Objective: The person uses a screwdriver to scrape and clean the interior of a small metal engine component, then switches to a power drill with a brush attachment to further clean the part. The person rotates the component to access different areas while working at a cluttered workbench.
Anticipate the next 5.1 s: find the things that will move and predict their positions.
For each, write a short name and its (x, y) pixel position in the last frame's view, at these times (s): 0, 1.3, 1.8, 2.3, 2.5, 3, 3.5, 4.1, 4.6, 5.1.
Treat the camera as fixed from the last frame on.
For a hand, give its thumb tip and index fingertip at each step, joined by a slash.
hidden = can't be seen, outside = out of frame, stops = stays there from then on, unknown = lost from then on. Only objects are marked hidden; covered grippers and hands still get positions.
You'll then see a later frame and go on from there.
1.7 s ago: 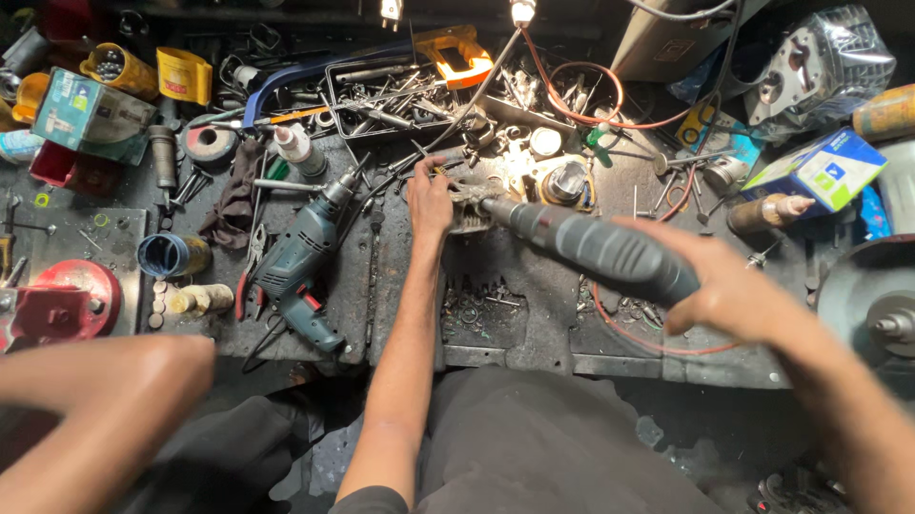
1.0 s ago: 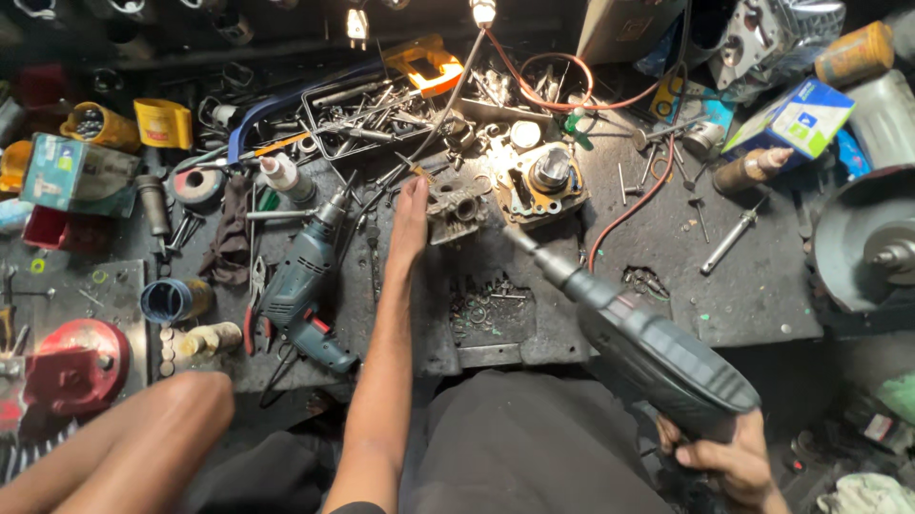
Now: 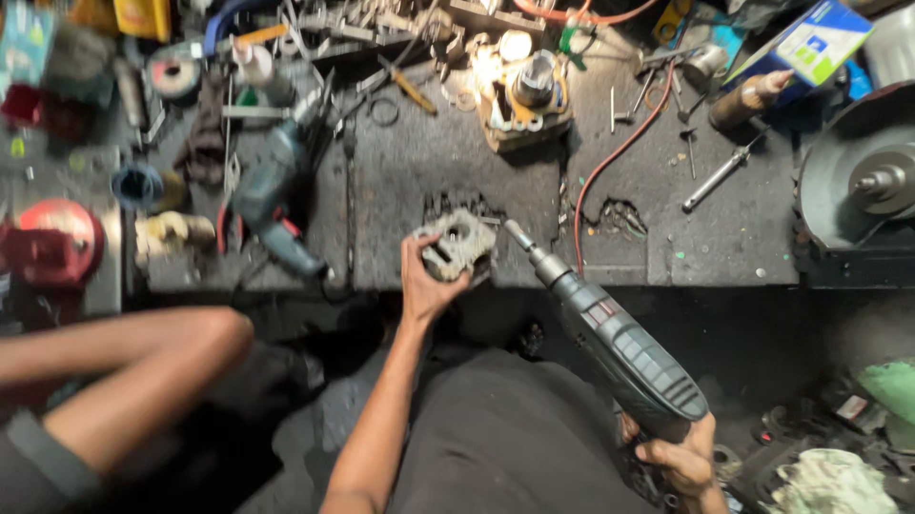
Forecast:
gray power drill with red cord: (626, 350) (620, 312) (623, 252) (629, 153) (612, 241) (605, 297) (586, 322) (607, 246) (575, 164) (613, 262)
small metal cylinder head: (456, 246) (467, 233) (474, 233) (471, 227) (468, 227) (462, 227) (460, 225) (467, 224) stops
left hand: (465, 273)/(435, 240) (479, 261)/(438, 211) (488, 265)/(442, 215) (485, 258)/(437, 212) (487, 257)/(435, 214) (481, 251)/(428, 220) (480, 252)/(427, 219) (483, 252)/(437, 210) stops
right hand: (634, 454)/(627, 410) (676, 394)/(653, 303) (723, 301)/(656, 222) (751, 192)/(701, 174) (712, 287)/(655, 224) (657, 384)/(629, 350) (624, 404)/(607, 329) (693, 311)/(634, 255) (694, 186)/(622, 167) (681, 320)/(630, 259)

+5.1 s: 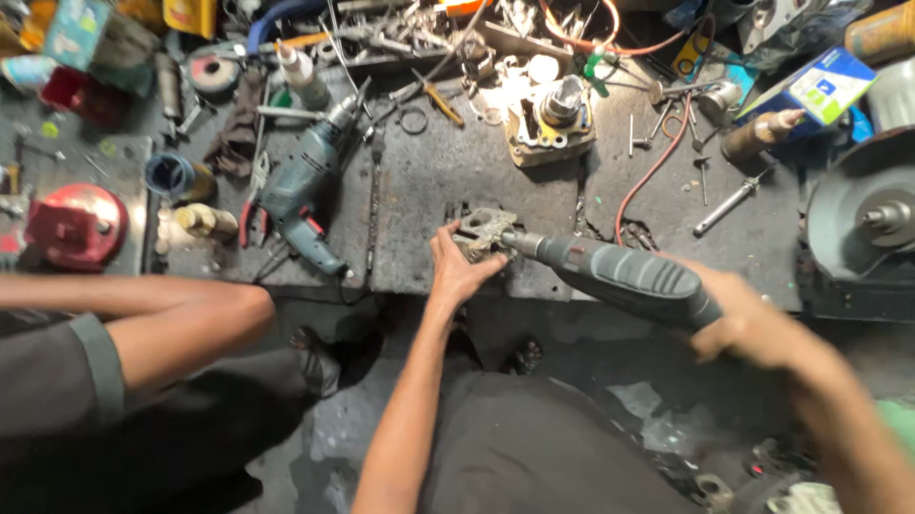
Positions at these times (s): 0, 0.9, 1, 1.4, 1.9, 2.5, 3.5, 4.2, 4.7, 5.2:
gray power drill with red cord: (629, 280) (607, 329) (612, 324) (615, 323) (601, 327) (579, 348) (615, 192) (623, 314) (677, 395) (633, 397)
small metal cylinder head: (483, 234) (480, 238) (481, 236) (488, 233) (482, 234) (477, 232) (486, 235) (490, 235) (456, 243) (480, 256)
left hand: (500, 260)/(451, 223) (498, 263)/(446, 231) (497, 264)/(449, 227) (506, 261)/(458, 222) (495, 264)/(453, 219) (486, 261)/(447, 218) (497, 262)/(456, 220) (503, 262)/(464, 220) (469, 264)/(429, 236) (498, 291)/(460, 250)
right hand: (693, 339)/(645, 278) (655, 409)/(636, 333) (656, 408)/(629, 325) (660, 405)/(636, 314) (646, 410)/(622, 308) (610, 419)/(609, 334) (713, 249)/(650, 216) (666, 400)/(635, 356) (690, 485)/(660, 427) (694, 509)/(664, 460)

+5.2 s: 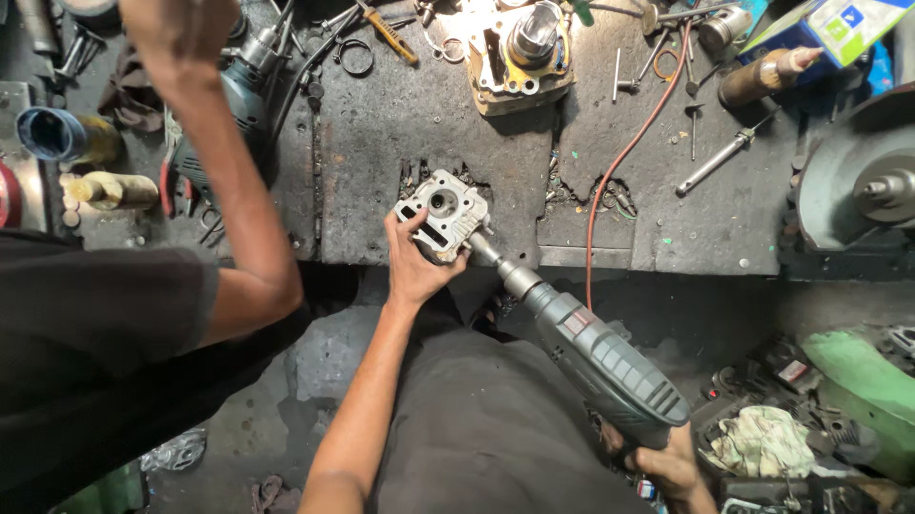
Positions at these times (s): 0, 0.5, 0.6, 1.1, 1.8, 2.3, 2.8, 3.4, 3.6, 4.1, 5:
gray power drill with red cord: (600, 360) (617, 364) (603, 355) (578, 343) (541, 364) (527, 352) (515, 347) (605, 279) (626, 302) (584, 339) (545, 346)
small metal cylinder head: (443, 214) (446, 206) (446, 206) (453, 205) (452, 213) (442, 199) (432, 198) (432, 188) (431, 191) (421, 190) (445, 199)
left hand: (464, 252)/(420, 209) (462, 246)/(422, 194) (458, 249)/(423, 195) (443, 152)/(434, 167) (437, 161)/(422, 170) (425, 155)/(414, 163) (427, 153)/(412, 160) (419, 146)/(409, 157) (421, 146)/(409, 157) (417, 144)/(405, 161) (432, 151)/(421, 162)
right hand: (650, 468)/(625, 420) (644, 452)/(627, 402) (641, 452)/(621, 402) (605, 424)/(597, 336) (575, 429)/(578, 336) (558, 412)/(563, 335) (552, 404)/(553, 331) (660, 364)/(611, 336) (672, 401)/(622, 339) (608, 436)/(591, 377) (602, 440)/(594, 340)

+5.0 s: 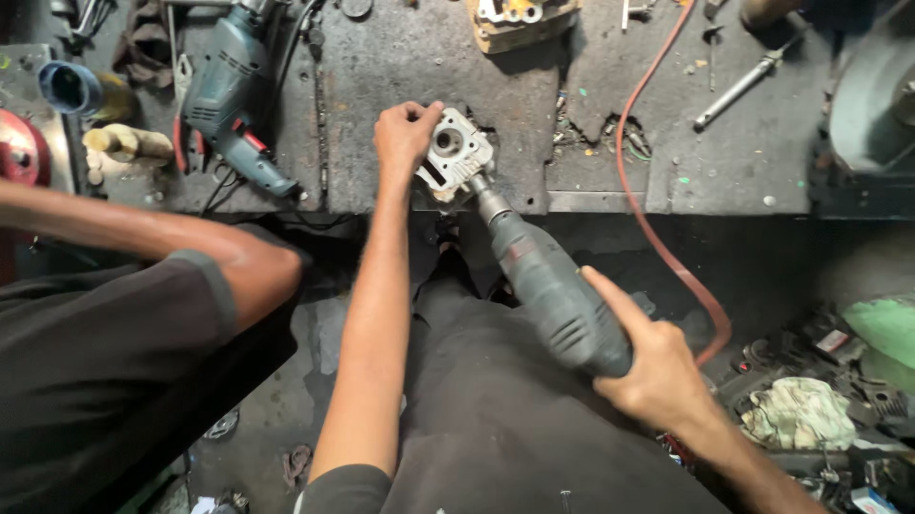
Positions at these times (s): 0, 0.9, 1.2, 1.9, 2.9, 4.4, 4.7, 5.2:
gray power drill with red cord: (555, 293) (572, 273) (584, 258) (546, 299) (594, 260) (588, 165) (540, 238) (583, 158)
small metal cylinder head: (453, 156) (454, 147) (457, 144) (452, 159) (461, 151) (444, 130) stops
left hand: (438, 105)/(428, 119) (438, 97)/(428, 116) (435, 96)/(429, 113) (430, 106)/(424, 123) (436, 104)/(428, 109) (441, 98)/(437, 98) (440, 97)/(436, 96) (436, 92)/(433, 91)
right hand: (614, 385)/(605, 284) (608, 356)/(600, 274) (609, 334)/(591, 276) (570, 340)/(581, 285) (626, 342)/(607, 301) (649, 240)/(612, 182) (605, 296)/(582, 206) (649, 222)/(597, 137)

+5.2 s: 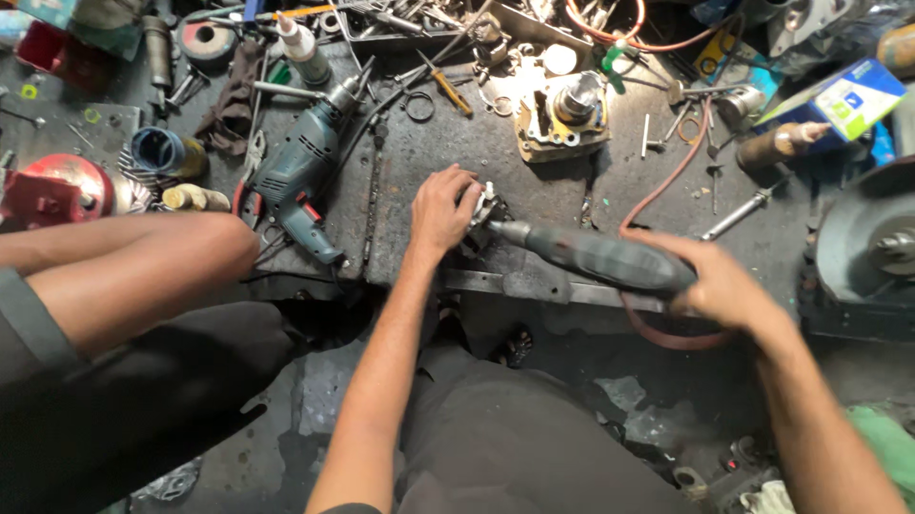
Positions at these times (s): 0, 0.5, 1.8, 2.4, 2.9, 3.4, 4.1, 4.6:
gray power drill with red cord: (608, 260) (552, 344) (598, 246) (563, 340) (632, 338) (591, 313) (545, 262) (547, 238)
small metal cylinder head: (482, 214) (479, 214) (476, 216) (474, 223) (453, 203) (419, 192) (411, 196) (420, 202)
left hand: (478, 186)/(474, 184) (478, 186)/(472, 186) (485, 182)/(478, 182) (495, 208)/(480, 200) (464, 189)/(442, 155) (427, 158)/(416, 137) (398, 145)/(403, 145) (410, 152)/(415, 160)
right hand: (664, 323)/(622, 245) (605, 392)/(581, 307) (669, 292)/(600, 225) (584, 411)/(592, 340) (637, 416)/(635, 381) (612, 388)/(605, 349) (596, 346)/(573, 258) (626, 293)/(570, 195)

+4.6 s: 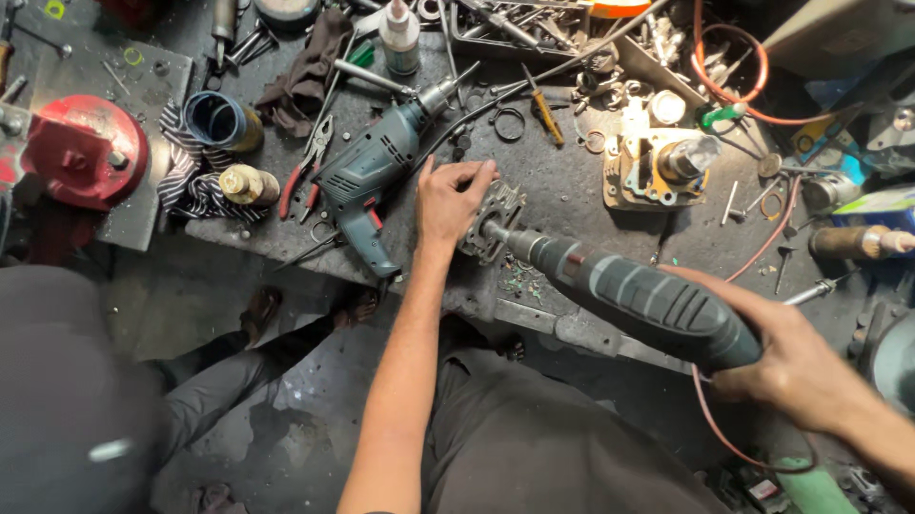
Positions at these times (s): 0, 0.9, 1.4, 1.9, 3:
gray power drill with red cord: (640, 300) (591, 366) (558, 355) (612, 340) (598, 344)
left hand: (492, 167)/(492, 175) (496, 174)/(498, 185) (492, 165)/(491, 171) (522, 161)/(512, 159) (515, 154)/(505, 159)
right hand: (723, 380)/(676, 262) (657, 482)/(617, 327) (632, 429)/(596, 335) (633, 427)/(625, 359) (616, 439)/(588, 388)

